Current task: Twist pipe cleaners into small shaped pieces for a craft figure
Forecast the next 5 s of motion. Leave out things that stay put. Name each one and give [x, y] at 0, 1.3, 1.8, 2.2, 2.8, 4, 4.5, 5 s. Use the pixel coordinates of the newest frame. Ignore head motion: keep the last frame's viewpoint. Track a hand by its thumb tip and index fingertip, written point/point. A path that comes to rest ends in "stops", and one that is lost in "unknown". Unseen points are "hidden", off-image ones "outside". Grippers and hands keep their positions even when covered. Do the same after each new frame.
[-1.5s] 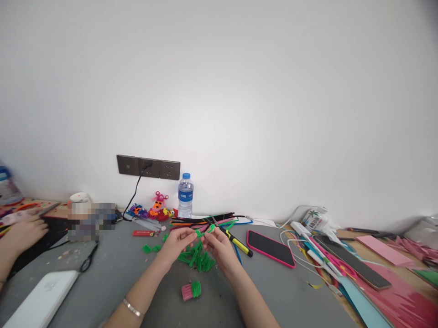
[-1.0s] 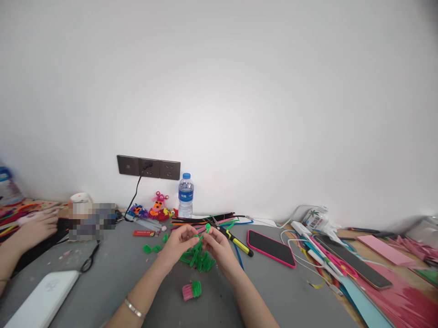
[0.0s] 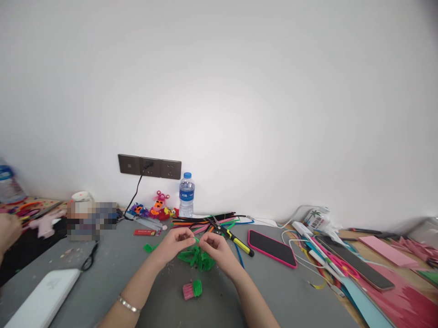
left hand: [197, 239]/[193, 244] [200, 233]/[196, 233] [199, 239]/[199, 229] [198, 238]/[200, 231] [198, 237]/[195, 238] [195, 235]/[194, 235] [195, 237]/[195, 236] [202, 244]/[201, 244]
right hand: [198, 240]/[202, 248] [205, 232]/[207, 235] [213, 228]/[212, 233] [211, 228]/[211, 234] [211, 228]/[211, 234] [206, 233]/[208, 240] [206, 235]/[208, 240] [203, 239]/[206, 240]

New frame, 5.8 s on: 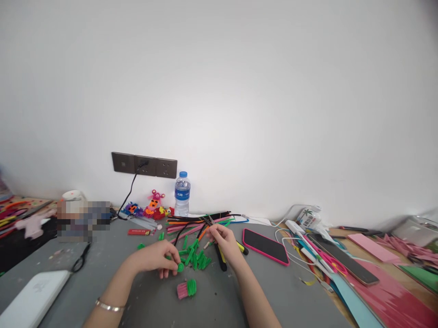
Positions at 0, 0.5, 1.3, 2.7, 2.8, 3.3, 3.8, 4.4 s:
green pipe cleaner with two coiled ends: [179, 267] [179, 270] [179, 276] [171, 281] stops
long green pipe cleaner: hidden hidden hidden hidden hidden [246, 210] [226, 212] [227, 213]
left hand: [178, 270]/[180, 271] [177, 275]/[174, 275] [180, 273]/[176, 272] [185, 260]/[175, 269] [186, 259]/[176, 268] [173, 232]/[173, 237] [171, 240]/[175, 241] [169, 230]/[171, 235]
right hand: [210, 227]/[208, 234] [229, 219]/[225, 223] [227, 228]/[223, 225] [231, 231]/[227, 234] [231, 231]/[228, 234] [247, 220]/[246, 223] [232, 223]/[230, 223] [232, 224]/[229, 224]

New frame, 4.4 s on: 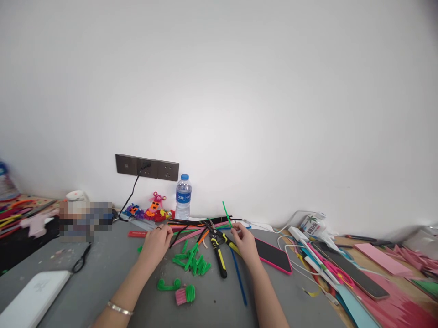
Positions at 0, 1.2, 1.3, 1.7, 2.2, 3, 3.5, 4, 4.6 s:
long green pipe cleaner: [228, 217] [200, 231] [201, 232] [212, 229] [214, 230] [214, 230] [208, 238] [211, 229] [206, 236]
left hand: [170, 233]/[171, 238] [188, 236]/[188, 230] [188, 236]/[188, 235] [191, 239]/[187, 244] [198, 247]/[196, 247] [197, 243]/[196, 248] [205, 262]/[204, 268] [190, 229]/[190, 230] [187, 226]/[183, 233]
right hand: [233, 229]/[230, 229] [218, 227]/[215, 227] [218, 227]/[216, 228] [215, 226]/[210, 226] [213, 225]/[207, 234] [213, 226]/[207, 234] [205, 231]/[200, 242] [210, 227]/[206, 227] [202, 236]/[201, 237]

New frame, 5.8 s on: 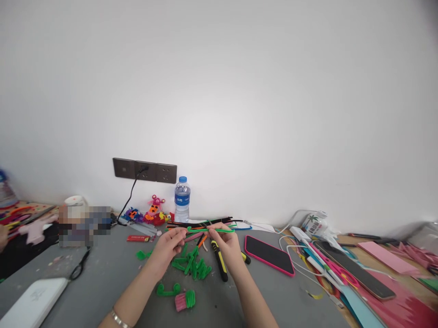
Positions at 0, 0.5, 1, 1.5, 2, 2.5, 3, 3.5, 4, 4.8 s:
long green pipe cleaner: [209, 231] [208, 231] [203, 237] [208, 231] [203, 237] [199, 240] stops
left hand: [186, 231]/[186, 236] [190, 236]/[188, 245] [197, 255]/[195, 262] [188, 233]/[187, 237] [185, 229]/[182, 238] [182, 229]/[181, 235] [184, 229]/[182, 235] [187, 232]/[183, 239] [197, 251]/[195, 257] [186, 231]/[186, 231]
right hand: [210, 230]/[208, 229] [208, 230]/[206, 231] [202, 235]/[202, 238] [208, 230]/[209, 233] [203, 237]/[206, 241] [198, 240]/[202, 245] [200, 240]/[204, 243] [199, 240]/[202, 243] [202, 236]/[204, 241] [198, 240]/[201, 243]

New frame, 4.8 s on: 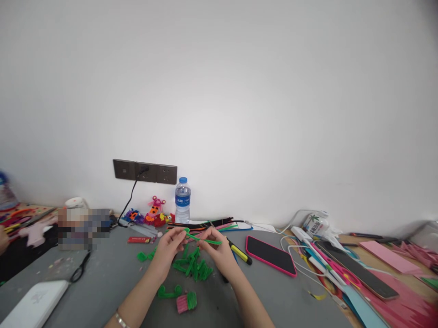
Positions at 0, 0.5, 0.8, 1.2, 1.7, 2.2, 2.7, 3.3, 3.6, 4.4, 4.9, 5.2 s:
left hand: [187, 232]/[187, 231] [192, 237]/[190, 243] [197, 241]/[194, 248] [193, 235]/[190, 246] [200, 245]/[199, 255] [205, 258]/[200, 260] [208, 267]/[205, 263] [210, 271]/[203, 270] [208, 267]/[203, 267] [206, 267]/[198, 265] [204, 256]/[202, 256] [202, 250]/[202, 254]
right hand: [199, 240]/[203, 243] [201, 239]/[204, 241] [204, 236]/[205, 239] [206, 235]/[207, 236] [206, 239]/[207, 243] [208, 235]/[206, 246] [204, 237]/[199, 249] [201, 239]/[197, 251] [201, 239]/[199, 250] [202, 238]/[203, 248] [197, 244]/[196, 249] [197, 244]/[197, 249]

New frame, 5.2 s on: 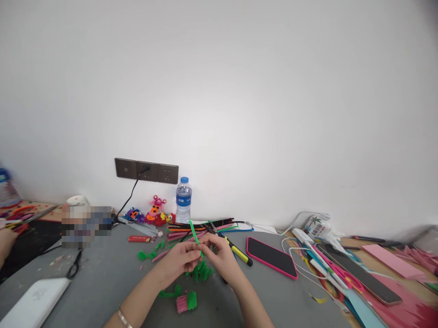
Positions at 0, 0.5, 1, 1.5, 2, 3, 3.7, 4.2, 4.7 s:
left hand: [202, 250]/[203, 254] [204, 252]/[203, 257] [203, 255]/[202, 258] [203, 257]/[201, 257] [203, 260]/[202, 259] [204, 251]/[203, 257] [204, 251]/[202, 256] [205, 252]/[203, 255] [205, 257]/[202, 258]

